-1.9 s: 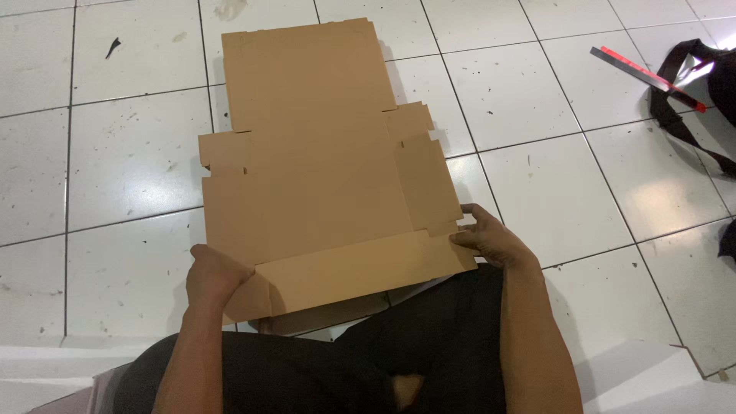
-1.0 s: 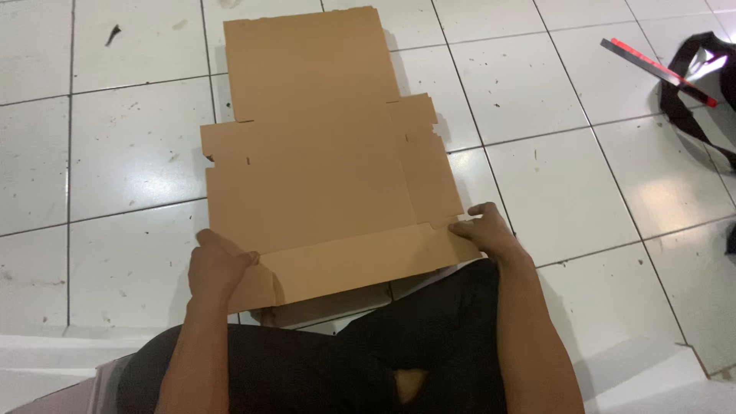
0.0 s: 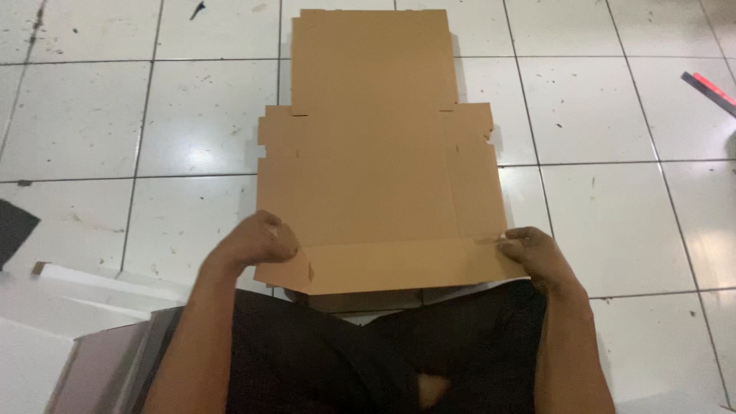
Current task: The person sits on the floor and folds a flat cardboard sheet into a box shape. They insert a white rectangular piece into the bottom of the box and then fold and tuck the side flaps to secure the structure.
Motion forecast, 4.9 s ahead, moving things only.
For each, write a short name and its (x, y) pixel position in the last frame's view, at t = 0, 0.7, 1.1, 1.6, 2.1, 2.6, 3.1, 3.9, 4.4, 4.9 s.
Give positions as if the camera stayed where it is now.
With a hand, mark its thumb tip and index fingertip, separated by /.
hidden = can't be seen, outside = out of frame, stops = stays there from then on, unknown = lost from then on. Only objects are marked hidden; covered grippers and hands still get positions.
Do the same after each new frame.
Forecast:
left hand: (285, 250)/(276, 222) (288, 257)/(261, 235) (297, 267)/(286, 254) (309, 252)/(312, 252) (368, 285)/(335, 253) (331, 286)/(346, 252) (340, 218)/(326, 220) (356, 246)/(351, 214) (371, 225)/(351, 195) (372, 226)/(361, 201)
right hand: (503, 246)/(511, 236) (491, 247)/(518, 231) (487, 252)/(507, 242) (490, 248)/(514, 232) (504, 249)/(497, 234) (436, 308)/(431, 255) (437, 228)/(452, 215) (485, 219)/(503, 209) (490, 217)/(496, 209) (458, 218)/(472, 205)

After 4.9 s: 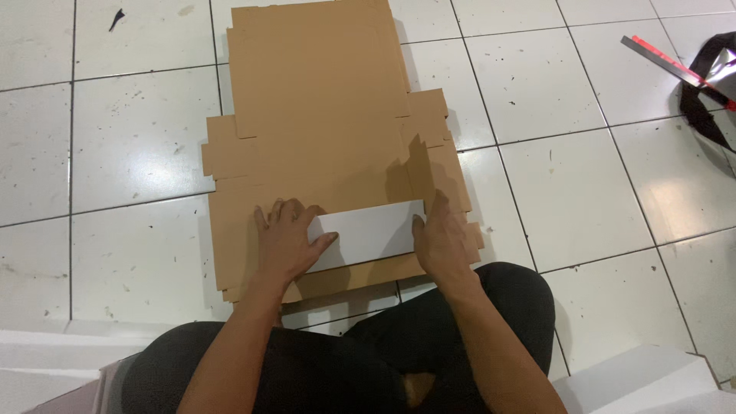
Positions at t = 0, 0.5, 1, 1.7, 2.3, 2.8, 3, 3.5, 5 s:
left hand: (333, 234)/(319, 209) (330, 334)/(329, 315) (313, 254)/(317, 242) (311, 236)/(309, 234) (292, 238)/(212, 199) (266, 240)/(245, 192) (292, 238)/(262, 207) (344, 236)/(297, 213) (395, 313)/(407, 264)
right hand: (419, 213)/(432, 198) (452, 210)/(459, 205) (447, 208)/(463, 197) (409, 237)/(402, 226) (407, 230)/(461, 194) (406, 225)/(431, 192) (403, 226)/(421, 200) (350, 242)/(389, 206) (412, 240)/(417, 206)

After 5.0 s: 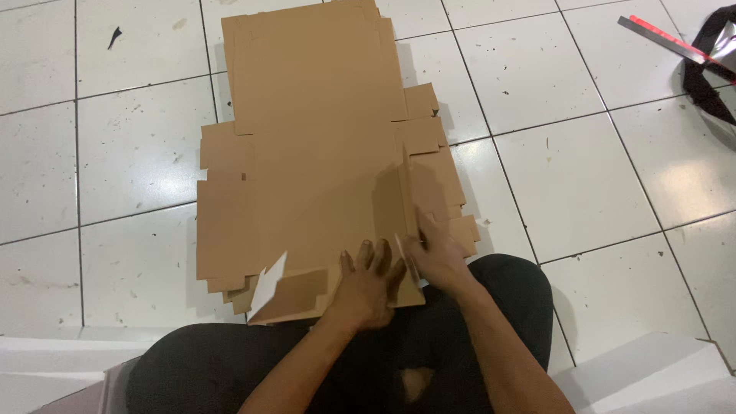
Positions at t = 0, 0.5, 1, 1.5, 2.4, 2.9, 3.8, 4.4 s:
left hand: (389, 309)/(401, 260) (390, 319)/(382, 279) (398, 324)/(387, 289) (391, 290)/(413, 266) (388, 252)/(394, 244) (387, 241)/(389, 247) (378, 244)/(383, 244) (377, 244)/(382, 250)
right hand: (399, 236)/(407, 202) (360, 237)/(388, 217) (360, 245)/(387, 224) (448, 252)/(425, 234) (422, 253)/(410, 247) (430, 257)/(413, 249) (416, 237)/(413, 234) (401, 241)/(402, 241)

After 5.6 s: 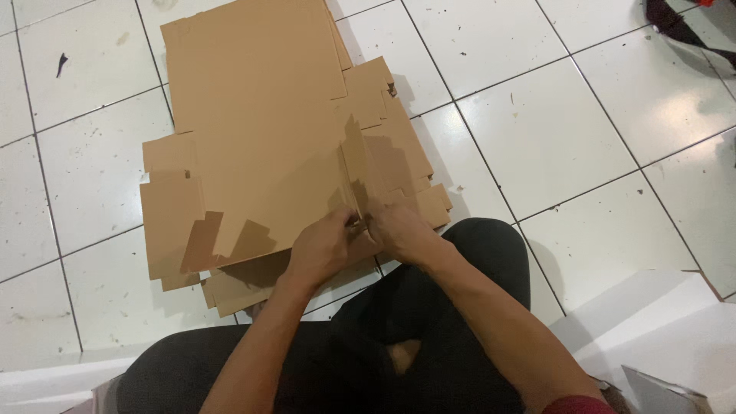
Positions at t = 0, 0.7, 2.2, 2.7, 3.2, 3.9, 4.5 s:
brown die-cut cardboard box sheet with white underside: (268, 144) (269, 143) (285, 137) (282, 144) (276, 145) (272, 150) (269, 152)
left hand: (342, 231)/(352, 218) (352, 228)/(358, 227) (238, 265)/(221, 240) (259, 276)/(258, 241) (254, 260)/(260, 249) (251, 266)/(254, 268) (248, 267)/(252, 268)
right hand: (372, 229)/(380, 234) (362, 228)/(363, 222) (414, 190)/(422, 193) (279, 254)/(285, 229) (261, 255)/(261, 235) (250, 248)/(262, 240) (252, 244)/(267, 240)

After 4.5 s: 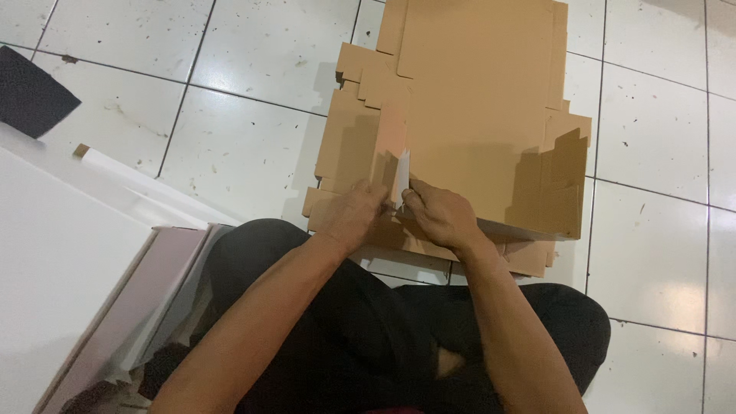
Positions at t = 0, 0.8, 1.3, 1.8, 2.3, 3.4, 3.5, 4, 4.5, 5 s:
brown die-cut cardboard box sheet with white underside: (478, 124) (477, 124) (477, 124) (483, 123) (480, 145) (474, 156) (472, 153) (456, 157) (453, 149) (458, 150)
left hand: (376, 204)/(375, 207) (388, 213)/(392, 201) (390, 201)/(397, 204) (397, 198)/(399, 178) (400, 223)/(395, 203) (411, 185)/(397, 158) (429, 157)/(397, 156) (382, 131)/(344, 103) (379, 111)/(371, 100) (426, 124)/(418, 125)
right hand: (412, 190)/(411, 193) (415, 187)/(408, 184) (409, 192)/(408, 183) (416, 193)/(411, 193) (423, 218)/(417, 206) (548, 218)/(551, 203) (552, 217)/(548, 208) (574, 176)/(584, 189) (533, 148)/(540, 156) (541, 128)/(534, 138)

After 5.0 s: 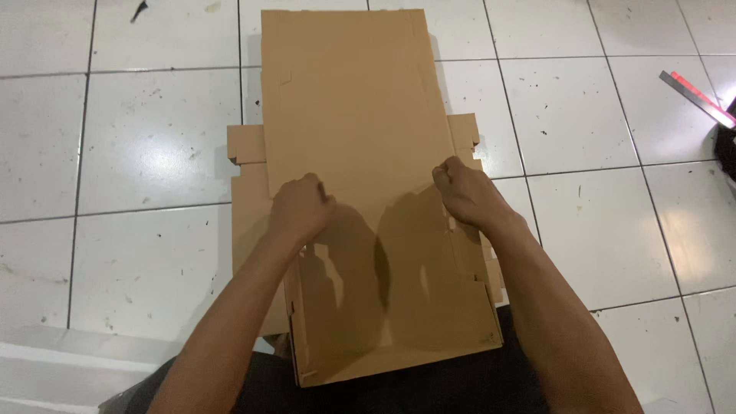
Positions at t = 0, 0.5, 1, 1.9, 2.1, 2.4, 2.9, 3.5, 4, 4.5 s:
brown die-cut cardboard box sheet with white underside: (367, 212) (383, 246) (390, 250) (380, 245) (377, 244) (379, 244) (377, 243) (385, 239) stops
left hand: (326, 195)/(320, 196) (319, 294)/(308, 291) (363, 323)/(361, 298) (458, 243)/(455, 244) (450, 241)/(447, 236) (459, 231)/(455, 238) (457, 222)/(454, 234) (472, 233)/(464, 238) (459, 255)/(461, 228) (481, 234)/(464, 236)
right hand: (440, 171)/(441, 174) (468, 265)/(467, 228) (470, 300)/(465, 260) (474, 246)/(477, 227) (478, 237)/(481, 244) (486, 231)/(478, 235) (481, 226)/(477, 237) (484, 227)/(479, 231) (490, 227)/(481, 222) (490, 225)/(482, 219)

